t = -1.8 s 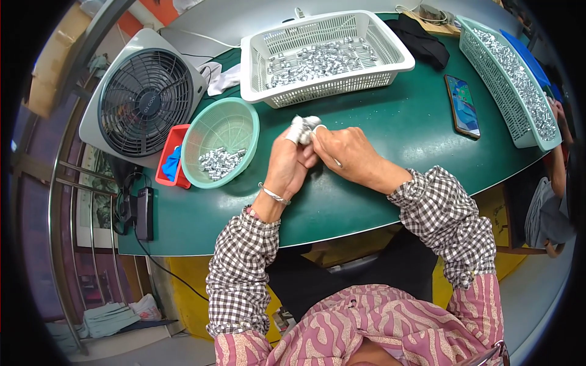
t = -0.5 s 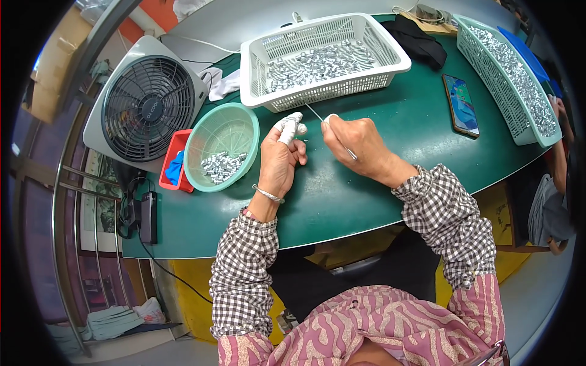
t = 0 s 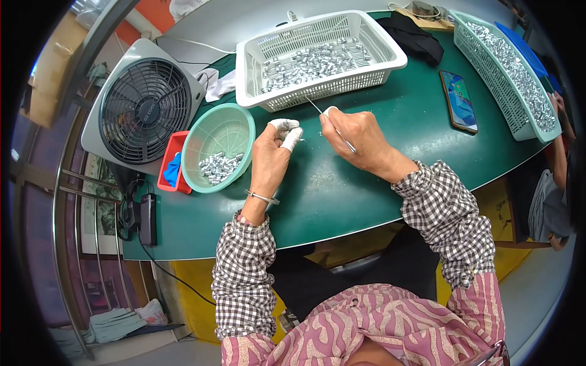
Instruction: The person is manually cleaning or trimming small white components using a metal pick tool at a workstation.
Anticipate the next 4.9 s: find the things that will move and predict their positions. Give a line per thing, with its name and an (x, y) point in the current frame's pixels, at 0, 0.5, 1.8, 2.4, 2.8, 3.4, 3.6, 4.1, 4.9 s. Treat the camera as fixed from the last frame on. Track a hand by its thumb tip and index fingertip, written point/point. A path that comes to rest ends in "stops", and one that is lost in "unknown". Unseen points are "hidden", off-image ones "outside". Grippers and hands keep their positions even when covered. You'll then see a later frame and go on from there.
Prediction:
thin metal pick tool: (331, 125) (331, 124) (327, 142) (323, 149) (326, 143) (336, 122) (332, 120) (326, 116) (337, 107)
small silver metal part: (299, 138) (299, 147) (294, 130) (298, 138) (298, 140) (302, 138) (312, 145) (300, 156) (281, 69)
left hand: (298, 133)/(294, 127) (300, 147)/(292, 142) (281, 130)/(294, 128) (291, 132)/(297, 136) (294, 133)/(299, 139) (296, 133)/(300, 134) (311, 143)/(313, 139) (300, 156)/(293, 152) (285, 78)/(278, 69)
right hand: (325, 121)/(338, 128) (326, 119)/(339, 128) (315, 139)/(321, 146) (315, 145)/(324, 145) (317, 147)/(331, 145) (324, 122)/(329, 129) (325, 119)/(333, 122) (320, 117)/(327, 118) (329, 107)/(337, 110)

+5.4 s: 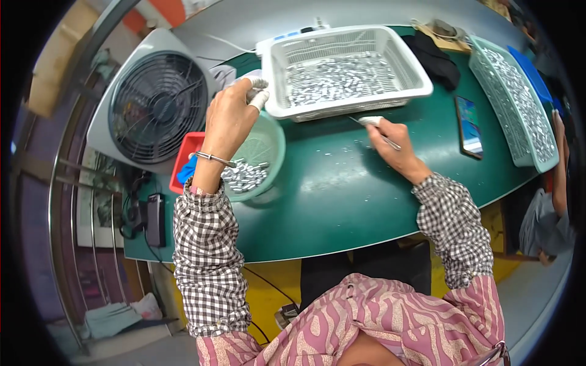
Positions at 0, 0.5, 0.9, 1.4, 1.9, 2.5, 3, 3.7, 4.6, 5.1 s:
thin metal pick tool: (375, 134) (375, 130) (371, 126) (363, 124) (361, 121) (358, 126) (370, 143) (359, 155) (355, 168) (357, 166)
small silver metal part: hidden hidden hidden (298, 152) (328, 170) (317, 175) (334, 150) (322, 151) stops
left hand: (263, 100)/(258, 91) (262, 164)/(262, 156) (254, 161)/(252, 157) (302, 157)/(293, 152) (327, 179)/(323, 171) (323, 182)/(316, 171) (329, 154)/(336, 144) (314, 153)/(324, 148) stops
right hand: (369, 129)/(366, 126) (369, 126)/(367, 128) (363, 122)/(367, 127) (357, 122)/(363, 125) (355, 123)/(356, 124) (353, 124)/(354, 124) (363, 139)/(354, 135) (355, 154)/(345, 148) (347, 165)/(342, 159) (348, 161)/(345, 160)

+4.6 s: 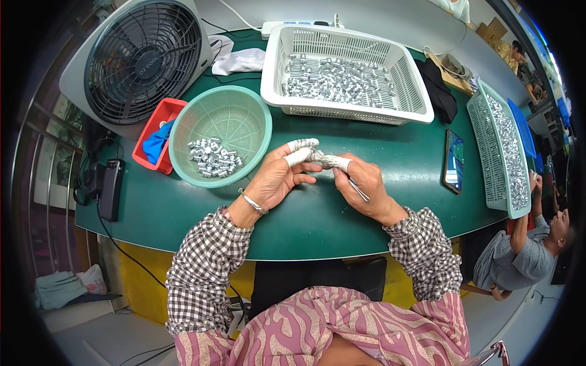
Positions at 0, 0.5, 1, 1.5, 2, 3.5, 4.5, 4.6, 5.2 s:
thin metal pick tool: (345, 178) (346, 176) (342, 176) (331, 168) (328, 177) (329, 173) (344, 181) (350, 166) (336, 177)
small silver metal part: (316, 155) (316, 155) (316, 155) (321, 155) (311, 154) (319, 154) (306, 141) stops
left hand: (305, 152)/(315, 144) (308, 151)/(314, 145) (308, 149)/(323, 156) (316, 153)/(328, 161) (303, 145)/(320, 154) (311, 148)/(327, 154) (298, 140)/(317, 142) (299, 139)/(319, 140) (298, 143)/(313, 139)
right hand: (337, 173)/(334, 166) (338, 169)/(335, 167) (331, 174)/(337, 184) (323, 171)/(333, 176) (321, 176)/(330, 179) (323, 174)/(334, 179) (340, 173)/(335, 180) (347, 165)/(341, 175) (328, 175)/(336, 185)

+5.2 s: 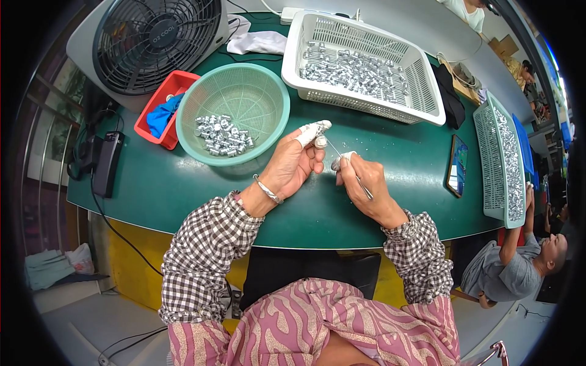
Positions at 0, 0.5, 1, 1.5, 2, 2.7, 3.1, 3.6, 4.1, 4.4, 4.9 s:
thin metal pick tool: (349, 167) (349, 166) (345, 165) (340, 163) (367, 151) (360, 162) (362, 163) (368, 153) (366, 156) (364, 157) (379, 132)
small silver metal part: (320, 131) (324, 132) (331, 140) (332, 145) (325, 133) (319, 136) (322, 141) (331, 145) (333, 147) (333, 146) (326, 141)
left hand: (313, 129)/(327, 126) (317, 129)/(328, 130) (323, 135)/(336, 141) (327, 137)/(339, 145) (316, 131)/(329, 131) (307, 130)/(323, 133) (314, 134)/(328, 135) (325, 140)/(332, 145) (328, 142)/(333, 147) (327, 141)/(332, 147) (324, 137)/(326, 138)
right hand: (341, 164)/(347, 175) (342, 163)/(347, 173) (339, 163)/(347, 170) (335, 164)/(346, 171) (364, 146)/(356, 141) (349, 158)/(343, 148) (349, 158)/(343, 151) (349, 154)/(345, 148) (353, 150)/(347, 147) (352, 148)/(345, 149) (366, 131)/(355, 138)

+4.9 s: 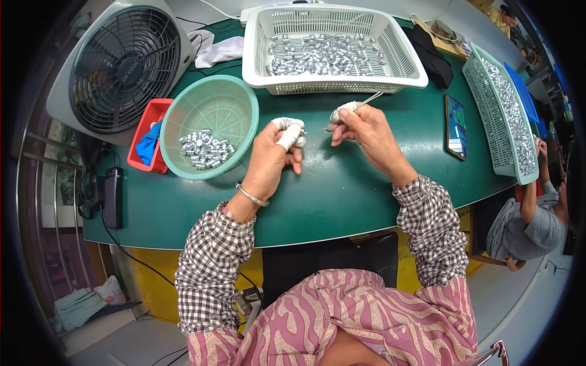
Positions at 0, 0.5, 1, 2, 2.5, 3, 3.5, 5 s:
thin metal pick tool: (355, 109) (355, 104) (359, 100) (364, 110) (367, 115) (348, 134) (346, 139) (316, 155)
small silver metal part: (302, 132) (302, 151) (311, 115) hidden hidden hidden hidden hidden
left hand: (298, 128)/(302, 129) (305, 150)/(299, 144) (315, 127)/(305, 121) (211, 129)/(199, 130) (304, 132)/(308, 124) (307, 137)/(307, 123) (309, 140)/(309, 127) (295, 124)/(311, 133)

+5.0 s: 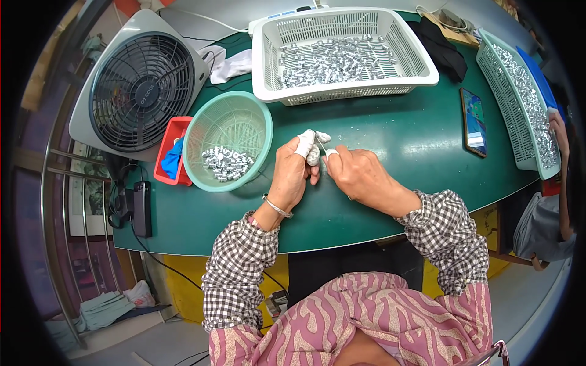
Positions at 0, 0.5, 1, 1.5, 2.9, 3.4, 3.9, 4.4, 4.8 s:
thin metal pick tool: (332, 163) (352, 138) (327, 163) (349, 143) (342, 142) (330, 161) (330, 160) (329, 158) (336, 163)
right hand: (330, 165)/(342, 168) (332, 140)/(335, 160) (332, 167)/(340, 170) (332, 139)/(331, 161) (330, 142)/(330, 161) (334, 167)/(341, 170) (327, 164)/(337, 166) stops

